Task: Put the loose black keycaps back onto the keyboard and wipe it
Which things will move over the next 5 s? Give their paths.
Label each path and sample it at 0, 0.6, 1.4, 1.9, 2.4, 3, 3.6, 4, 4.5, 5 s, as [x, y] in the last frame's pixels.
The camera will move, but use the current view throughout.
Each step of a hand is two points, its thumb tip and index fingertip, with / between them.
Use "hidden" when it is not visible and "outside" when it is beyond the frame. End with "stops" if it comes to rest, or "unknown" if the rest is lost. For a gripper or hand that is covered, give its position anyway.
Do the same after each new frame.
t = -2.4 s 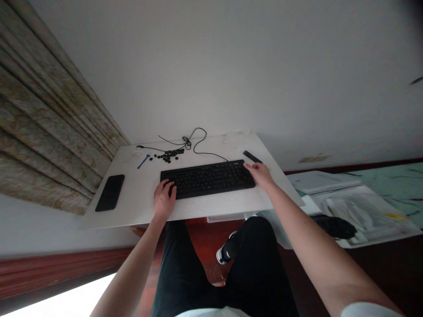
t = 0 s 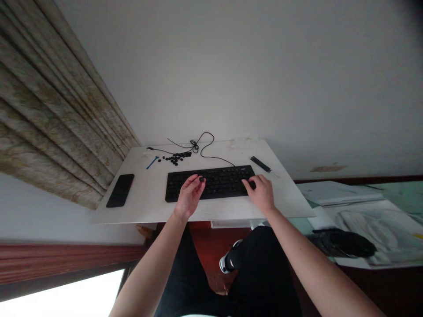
black keycap: [202, 180] [214, 194] [224, 176] [216, 173] [216, 174] [215, 173] hidden hidden hidden hidden
left hand: [199, 181]/[196, 178] [214, 198]/[212, 196] [174, 190]/[175, 186] [175, 190]/[176, 187] [175, 189]/[176, 187] [175, 189]/[176, 186] [175, 189]/[176, 186] [176, 189]/[176, 186] [175, 189]/[176, 187] [185, 193]/[187, 188]
right hand: [245, 181]/[248, 185] [214, 197]/[212, 193] [224, 177]/[222, 177] [215, 175]/[214, 176] [215, 177]/[217, 175] [215, 177]/[217, 175] [215, 177]/[217, 174] [216, 177]/[218, 173] [222, 170]/[224, 172] [255, 166]/[263, 161]

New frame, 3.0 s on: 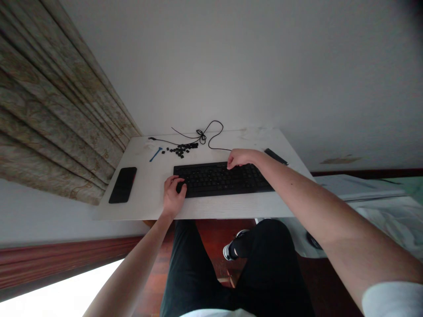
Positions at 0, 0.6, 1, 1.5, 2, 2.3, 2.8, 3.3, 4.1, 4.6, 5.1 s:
black-handled keycap puller: [276, 157] [276, 157] [276, 157] [276, 157] [276, 157] [275, 158] [269, 144] [241, 150] [238, 154] [235, 152] hidden
left hand: [183, 185]/[184, 182] [183, 185]/[184, 182] [184, 186]/[184, 182] [183, 186]/[184, 183] [195, 190]/[197, 185] [231, 183]/[229, 177] [234, 183]/[231, 170] [231, 182]/[228, 172] [230, 174]/[227, 169] [229, 171]/[225, 169] [226, 169]/[226, 168]
right hand: [227, 171]/[229, 169] [228, 172]/[229, 168] [228, 171]/[229, 167] [236, 165]/[238, 166] [273, 160]/[282, 155] [281, 167]/[281, 166] [253, 154]/[255, 151] [232, 161]/[234, 164] [230, 164]/[230, 165] [229, 163]/[228, 165] unknown

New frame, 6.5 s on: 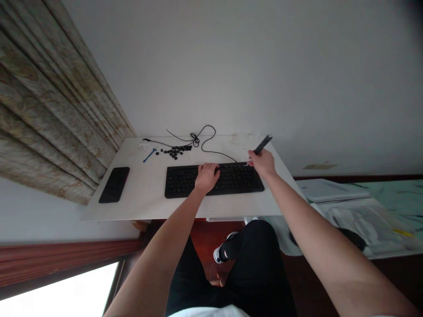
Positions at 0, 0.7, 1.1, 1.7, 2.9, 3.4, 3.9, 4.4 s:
black-handled keycap puller: [262, 145] [260, 155] [258, 160] stops
left hand: [219, 172]/[219, 169] [217, 169]/[219, 168] [216, 168]/[217, 170] [211, 171]/[217, 167] [210, 172]/[217, 168] [214, 172]/[218, 170] stops
right hand: [247, 152]/[248, 156] [249, 160]/[249, 161] [217, 169]/[216, 170] [220, 172]/[219, 173] [218, 174]/[220, 169] [218, 174]/[220, 170] [216, 174]/[220, 169] [219, 168]/[220, 167]

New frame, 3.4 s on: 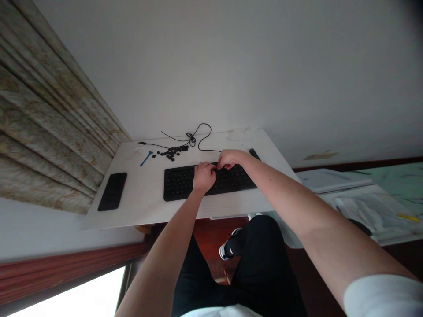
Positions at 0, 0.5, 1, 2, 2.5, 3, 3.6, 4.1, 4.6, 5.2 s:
black-handled keycap puller: [254, 155] [254, 155] [254, 155] [257, 157] [246, 148] [228, 152] [224, 151] [222, 153] [227, 155] [223, 154]
right hand: [216, 173]/[218, 168] [215, 173]/[218, 167] [217, 167]/[218, 166] [259, 166]/[263, 167] [229, 159]/[230, 157] [216, 164]/[219, 165] [215, 162]/[219, 164] [214, 163]/[218, 167] stops

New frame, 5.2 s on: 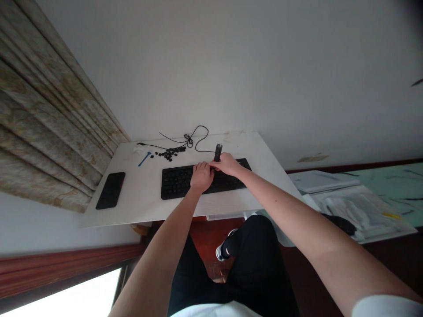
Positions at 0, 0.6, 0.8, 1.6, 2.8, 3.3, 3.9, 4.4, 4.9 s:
black-handled keycap puller: [217, 154] [253, 145] [252, 156] [251, 159] stops
left hand: [213, 171]/[211, 168] [211, 169]/[211, 169] [210, 168]/[210, 169] [210, 170]/[211, 170] [206, 172]/[210, 167] [207, 172]/[213, 167] [213, 173]/[215, 173] [171, 163]/[175, 161] [170, 163]/[173, 163]
right hand: [208, 165]/[213, 167] [244, 149]/[251, 156] [247, 160]/[257, 165] [212, 170]/[212, 172] [213, 170]/[214, 167] [226, 153]/[229, 156] [268, 165]/[266, 171] [264, 165]/[262, 170] [264, 165]/[263, 170]

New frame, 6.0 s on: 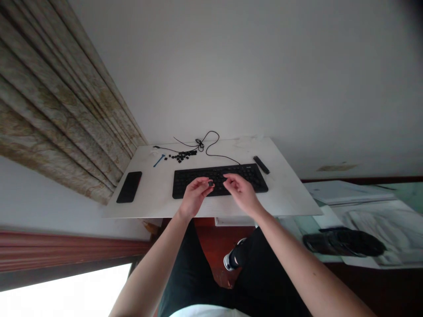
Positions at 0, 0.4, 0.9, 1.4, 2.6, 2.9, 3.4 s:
black keycap: [211, 183] [219, 194] [253, 184] [262, 178] [258, 171] [258, 173] [259, 174]
left hand: [208, 184]/[206, 181] [216, 195]/[214, 189] [195, 189]/[198, 187] [179, 185]/[179, 183] stops
right hand: [226, 184]/[225, 179] [218, 197]/[214, 190] [251, 186]/[254, 184] [261, 178]/[263, 176] [258, 174]/[257, 170] [258, 174]/[256, 172] [258, 179]/[258, 175]

